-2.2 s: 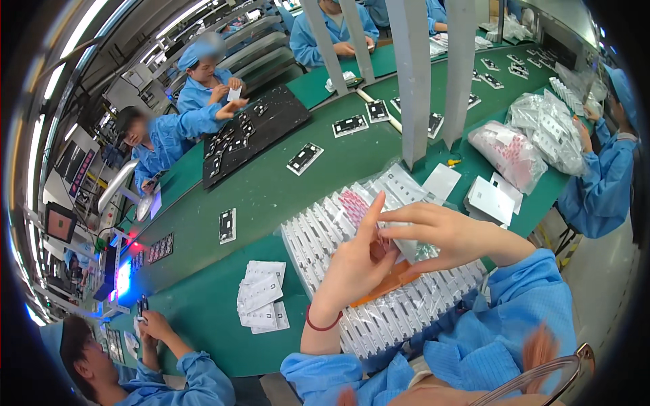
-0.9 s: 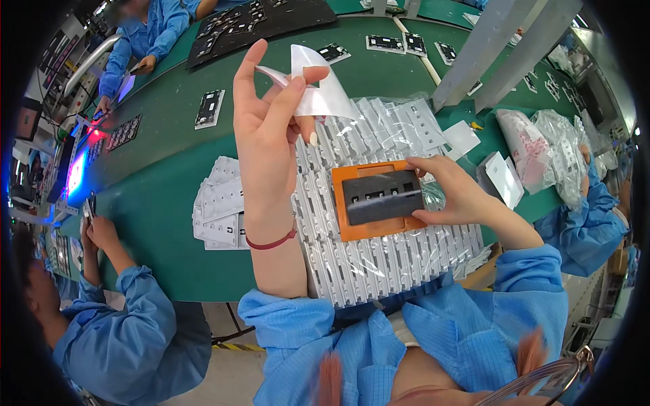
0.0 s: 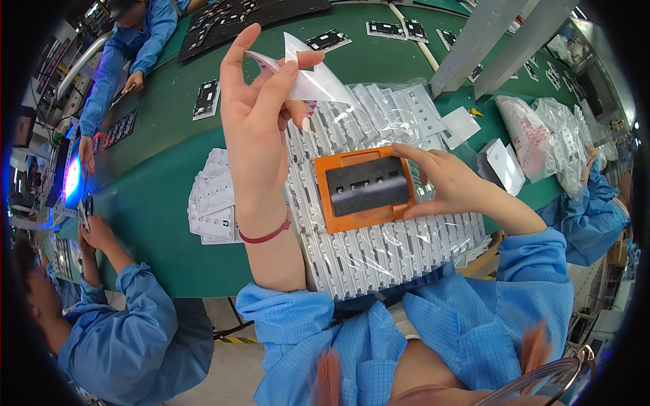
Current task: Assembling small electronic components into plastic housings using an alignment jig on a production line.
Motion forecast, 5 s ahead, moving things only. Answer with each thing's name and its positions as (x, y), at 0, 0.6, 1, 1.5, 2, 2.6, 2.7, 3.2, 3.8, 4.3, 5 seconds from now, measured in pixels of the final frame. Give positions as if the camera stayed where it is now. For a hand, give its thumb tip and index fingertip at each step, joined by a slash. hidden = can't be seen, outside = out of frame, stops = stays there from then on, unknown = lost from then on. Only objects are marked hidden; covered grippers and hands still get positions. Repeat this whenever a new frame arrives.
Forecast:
white and pink adhesive backing paper: (310, 77) (303, 79) (304, 79) (306, 82) (286, 100) (292, 85) (272, 107) (284, 59) (271, 63) (310, 70) (345, 92)
white plastic housing: (419, 112) (419, 112) (419, 112) (419, 112) (419, 112) (415, 109) (414, 107) (445, 111) (421, 141) (419, 152) (409, 154)
left hand: (290, 64)/(263, 30) (280, 63)/(257, 30) (279, 64)/(254, 31) (278, 64)/(253, 32) (259, 59)/(240, 33) (238, 71)/(222, 53) (230, 73)/(220, 54) (250, 73)/(222, 48) (266, 66)/(223, 42) (304, 80)/(314, 54) (398, 184)/(392, 114)
right hand: (410, 214)/(397, 147) (406, 187)/(392, 146) (417, 190)/(396, 161) (441, 170)/(423, 146) (453, 146)/(442, 133) (434, 136)/(426, 116) (431, 133)/(424, 114) (468, 115)/(469, 100) (445, 135)/(437, 116) (449, 147)/(442, 121) (455, 147)/(438, 130)

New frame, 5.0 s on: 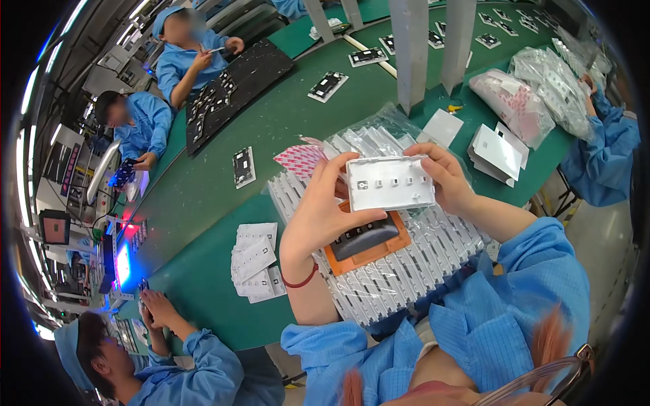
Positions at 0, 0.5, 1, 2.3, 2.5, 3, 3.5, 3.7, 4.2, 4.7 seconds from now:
white and pink adhesive backing paper: (308, 159) (303, 163) (307, 155) (324, 164) (329, 161) (317, 157) (285, 179) (280, 177) (299, 165) (323, 162)
white plastic housing: (391, 183) (386, 179) (388, 179) (563, 85) hidden hidden hidden hidden hidden hidden
white panel sheet with small window: (498, 151) (498, 151) (498, 151) (498, 151) (498, 151) (498, 151) (495, 146) (496, 147) (422, 159) (378, 203)
left hand: (379, 217)/(355, 159) (369, 212)/(347, 163) (366, 218)/(346, 162) (348, 202)/(351, 166) (361, 204)/(361, 168) (351, 209)/(347, 165) (330, 220)/(317, 176) (329, 217)/(317, 174) (347, 194)/(343, 158) (355, 194)/(359, 182)
right hand: (423, 163)/(405, 152) (431, 162)/(404, 143) (401, 176)/(403, 159) (568, 91)/(565, 89) (579, 92)/(583, 95) (512, 161)/(509, 144) (504, 170)/(501, 162) (506, 171)/(504, 164) (441, 170)/(434, 161) (384, 236)/(358, 179)

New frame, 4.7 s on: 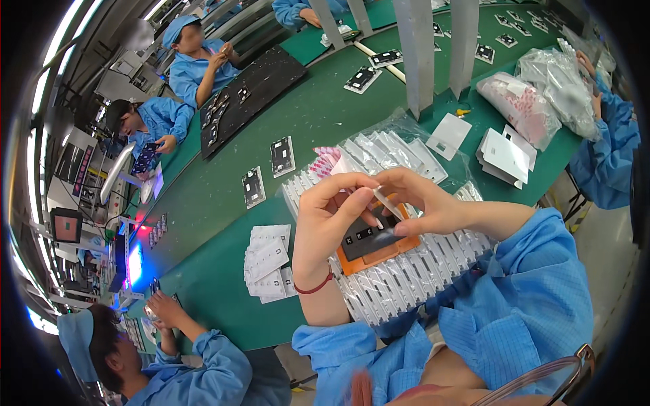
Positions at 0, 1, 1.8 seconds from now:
white and pink adhesive backing paper: (337, 165) (348, 168) (352, 166)
left hand: (367, 195)/(371, 184) (370, 204)/(381, 195) (376, 200)/(387, 189)
right hand: (394, 236)/(370, 182) (401, 250)/(377, 183) (399, 250)/(381, 179)

